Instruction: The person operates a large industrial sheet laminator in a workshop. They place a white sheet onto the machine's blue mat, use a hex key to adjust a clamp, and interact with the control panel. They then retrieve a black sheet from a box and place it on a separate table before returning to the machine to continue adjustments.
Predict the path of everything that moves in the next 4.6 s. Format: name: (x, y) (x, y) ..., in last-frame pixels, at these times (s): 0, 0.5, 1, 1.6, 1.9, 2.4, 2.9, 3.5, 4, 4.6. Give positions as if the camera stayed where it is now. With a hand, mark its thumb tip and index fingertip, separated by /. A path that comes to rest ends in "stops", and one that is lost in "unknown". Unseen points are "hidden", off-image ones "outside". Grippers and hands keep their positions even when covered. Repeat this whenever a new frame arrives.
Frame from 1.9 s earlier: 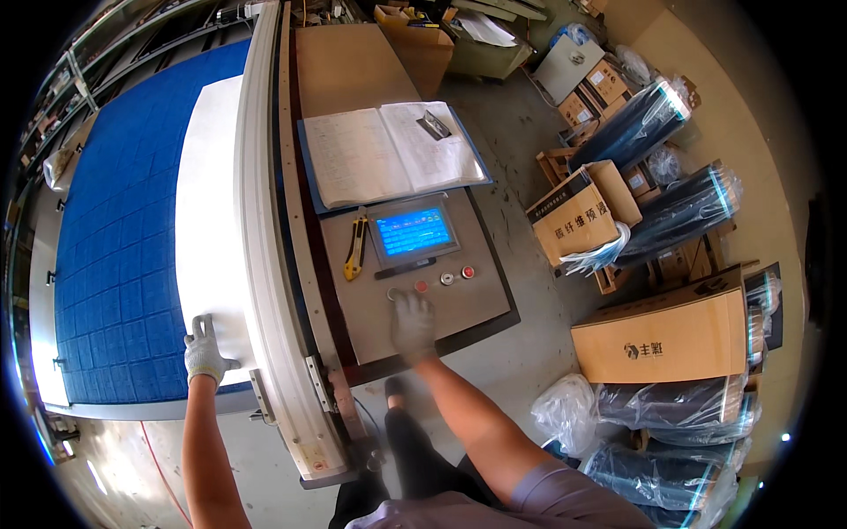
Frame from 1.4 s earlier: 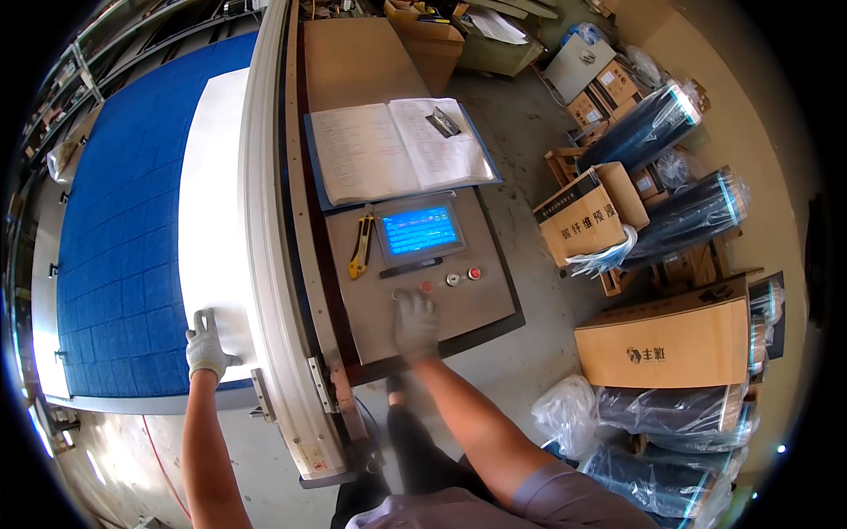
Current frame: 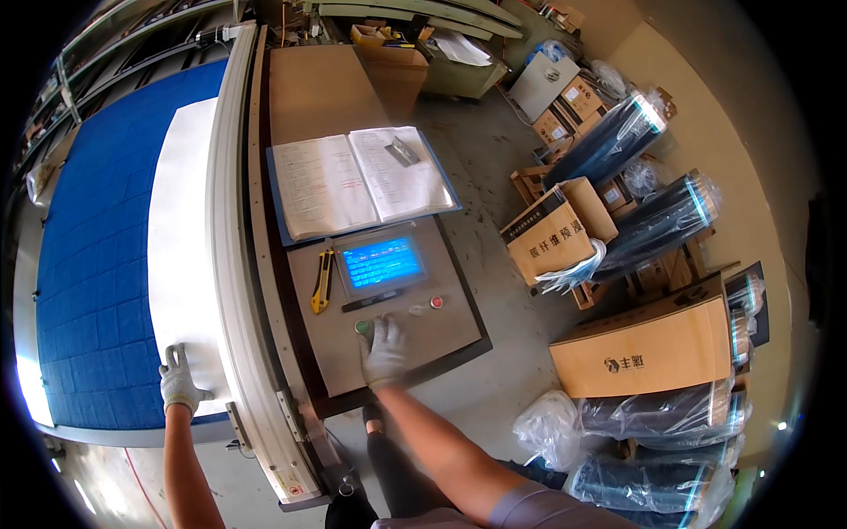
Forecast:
left hand: (210, 402)/(176, 345) (209, 402)/(174, 344) (210, 403)/(174, 344) (208, 401)/(175, 345) (196, 381)/(175, 341) (200, 377)/(169, 333) (226, 376)/(203, 329) (218, 394)/(200, 351) (208, 404)/(186, 352) (216, 399)/(210, 375)
right hand: (363, 336)/(380, 318) (362, 336)/(378, 316) (363, 336)/(377, 318) (361, 337)/(375, 319) (362, 337)/(377, 318) (367, 336)/(381, 318) (367, 337)/(382, 317) (367, 336)/(383, 316) (359, 341)/(372, 321) (297, 404)/(285, 384)

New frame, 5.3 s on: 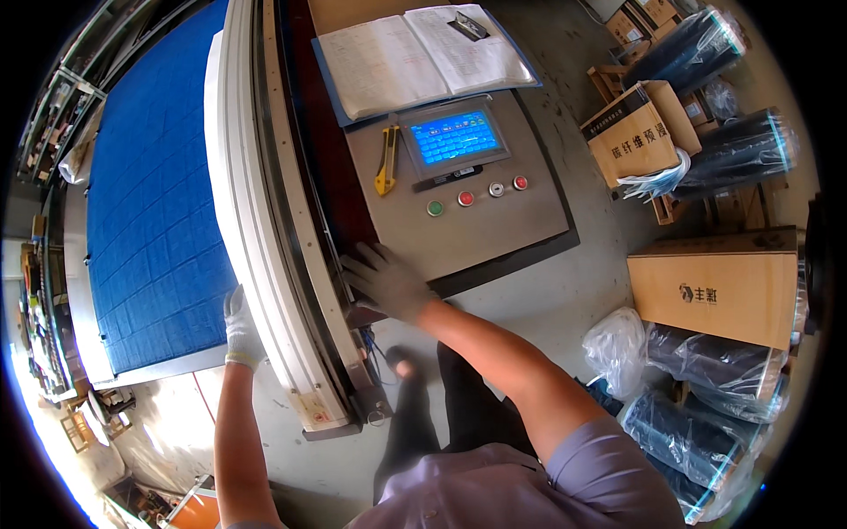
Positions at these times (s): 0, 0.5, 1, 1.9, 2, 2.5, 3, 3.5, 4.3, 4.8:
left hand: (274, 320)/(257, 285) (264, 312)/(253, 287) (278, 325)/(267, 301) (237, 289)/(238, 279) (232, 266)/(232, 257) (233, 245)/(222, 225) (231, 246)/(220, 230) (228, 222)/(217, 208) (230, 247)/(224, 233) (226, 244)/(221, 231)
right hand: (362, 304)/(346, 272) (352, 306)/(340, 272) (359, 303)/(349, 278) (364, 301)/(356, 284) (367, 300)/(359, 283) (361, 303)/(351, 287) stops

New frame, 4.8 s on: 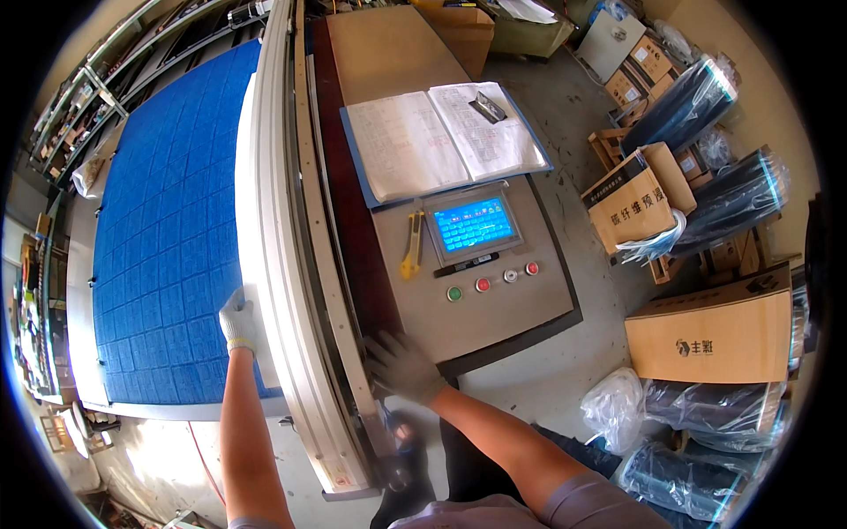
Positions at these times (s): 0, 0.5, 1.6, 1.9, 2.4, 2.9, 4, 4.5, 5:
white sheet: (245, 225) (244, 237) (244, 248) (248, 242) (253, 237) (254, 235) (251, 238) (252, 247) (250, 247)
left hand: (247, 303)/(242, 289) (260, 353)/(261, 353) (267, 373)/(269, 377) (270, 374)/(269, 374) (278, 373)/(275, 379) (278, 373)/(276, 376) (277, 372)/(274, 377) (273, 368)/(272, 373) (271, 368)/(272, 373)
right hand: (377, 376)/(366, 356) (380, 371)/(370, 353) (387, 366)/(374, 345) (377, 375)/(368, 353) (382, 372)/(372, 351) (380, 369)/(372, 353) (379, 371)/(371, 351) (393, 360)/(382, 339) (392, 361)/(380, 340)

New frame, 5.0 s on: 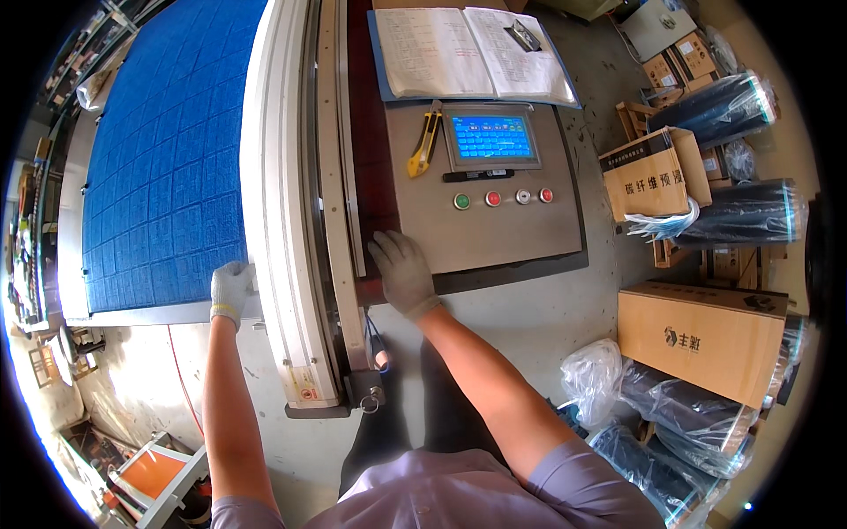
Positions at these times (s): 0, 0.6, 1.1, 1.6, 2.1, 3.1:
white sheet: (250, 135) (251, 136) (253, 127) (256, 117) (255, 117) (252, 126)
left hand: (253, 266)/(254, 272) (255, 267)/(256, 273) (258, 279)/(240, 230) (261, 286)/(248, 231) (261, 287)/(248, 230) (255, 283)/(246, 225)
right hand: (384, 269)/(374, 243) (366, 279)/(361, 250) (367, 280)/(365, 253) (367, 278)/(363, 253) (367, 279)/(364, 254) (449, 232)/(453, 214)

